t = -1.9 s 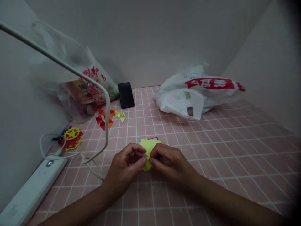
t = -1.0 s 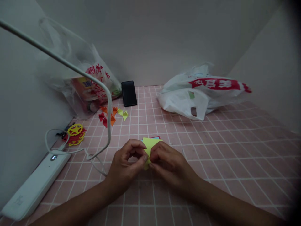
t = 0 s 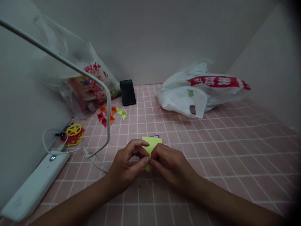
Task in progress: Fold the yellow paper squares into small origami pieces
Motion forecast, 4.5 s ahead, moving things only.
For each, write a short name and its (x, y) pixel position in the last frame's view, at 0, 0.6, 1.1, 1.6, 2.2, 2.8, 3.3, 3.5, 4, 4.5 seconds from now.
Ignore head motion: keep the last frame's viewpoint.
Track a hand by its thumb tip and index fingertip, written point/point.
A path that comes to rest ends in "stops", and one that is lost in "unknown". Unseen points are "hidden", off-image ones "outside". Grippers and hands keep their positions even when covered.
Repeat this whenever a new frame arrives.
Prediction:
folded yellow paper square: (148, 163) (148, 163) (149, 160) (147, 160) (149, 162) (151, 155) (150, 157) (151, 158) (152, 156) (149, 151)
left hand: (147, 157)/(148, 147) (144, 155)/(144, 149) (148, 152)/(148, 158) (146, 151)/(146, 157) (148, 154)/(149, 159) (149, 157)/(147, 162) (153, 158)/(148, 164) (154, 160)/(147, 166) (154, 160)/(146, 167) (152, 156)/(147, 160)
right hand: (152, 159)/(156, 168) (149, 159)/(154, 166) (152, 154)/(157, 165) (150, 158)/(154, 167) (150, 158)/(155, 167) (154, 156)/(156, 164) (152, 154)/(158, 160) (152, 153)/(160, 160) (155, 148)/(159, 159) (152, 152)/(156, 160)

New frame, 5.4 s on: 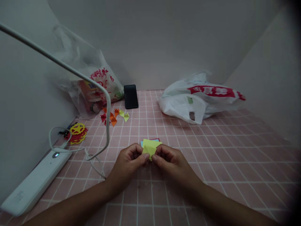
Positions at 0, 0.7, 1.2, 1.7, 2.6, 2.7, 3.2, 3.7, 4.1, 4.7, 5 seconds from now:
left hand: (150, 154)/(146, 159) (147, 150)/(145, 153) (145, 149)/(142, 155) (144, 147)/(142, 154) (148, 154)/(146, 156) (148, 154)/(145, 156) (151, 154)/(148, 157) (153, 159)/(150, 162) (151, 154)/(148, 157) (150, 155)/(148, 161) (150, 156)/(146, 163)
right hand: (152, 155)/(158, 162) (151, 156)/(155, 162) (151, 156)/(156, 162) (152, 152)/(152, 159) (152, 152)/(154, 161) (154, 151)/(153, 161) (151, 156)/(154, 161) (154, 153)/(157, 160) (156, 151)/(159, 158) (152, 155)/(157, 159) (153, 154)/(159, 163)

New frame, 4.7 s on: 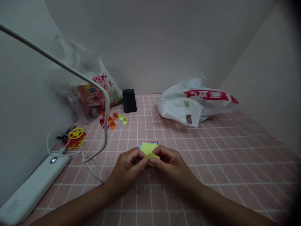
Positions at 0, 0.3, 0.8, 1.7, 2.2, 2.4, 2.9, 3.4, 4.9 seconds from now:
folded yellow paper square: (152, 158) (151, 159) (150, 158) (150, 154) (146, 154) stops
left hand: (148, 159)/(146, 165) (148, 160)/(144, 167) (149, 158)/(144, 166) (148, 156)/(145, 162) (147, 154)/(144, 160) (145, 152)/(143, 160) (148, 155)/(144, 162) (148, 157)/(148, 162) (149, 159)/(148, 160)

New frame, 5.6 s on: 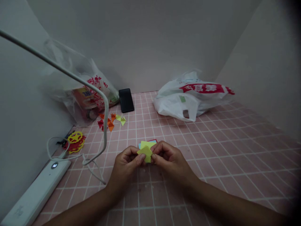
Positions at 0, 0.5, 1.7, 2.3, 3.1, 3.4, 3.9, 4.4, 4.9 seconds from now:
left hand: (146, 154)/(143, 159) (148, 156)/(145, 161) (151, 158)/(146, 164) (152, 161)/(146, 167) (149, 157)/(147, 162) (143, 153)/(141, 160) (145, 155)/(141, 161) (146, 155)/(141, 164) (142, 151)/(141, 162)
right hand: (152, 155)/(157, 158) (152, 156)/(157, 159) (147, 157)/(153, 162) (152, 154)/(157, 161) (148, 155)/(153, 161) (147, 156)/(149, 159) (148, 156)/(153, 160) (148, 160)/(154, 170) (149, 156)/(156, 166)

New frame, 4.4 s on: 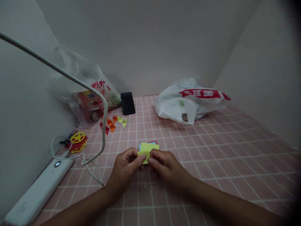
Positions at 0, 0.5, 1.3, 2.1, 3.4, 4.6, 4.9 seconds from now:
left hand: (146, 155)/(142, 163) (142, 151)/(141, 162) (143, 152)/(141, 149) (145, 155)/(144, 150) (145, 161)/(146, 159) stops
right hand: (148, 159)/(154, 169) (149, 156)/(155, 165) (150, 156)/(149, 152) (150, 154)/(151, 152) (150, 157)/(150, 161) (149, 158)/(150, 164) (150, 158)/(152, 162)

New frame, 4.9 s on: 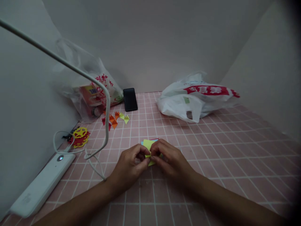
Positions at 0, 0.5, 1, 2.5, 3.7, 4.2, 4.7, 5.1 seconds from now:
left hand: (149, 158)/(149, 156) (149, 159)/(149, 159) (149, 159)/(150, 158) (146, 155)/(147, 156) (145, 157)/(146, 156) (144, 155)/(142, 155) (148, 154)/(146, 148) (149, 153)/(144, 162)

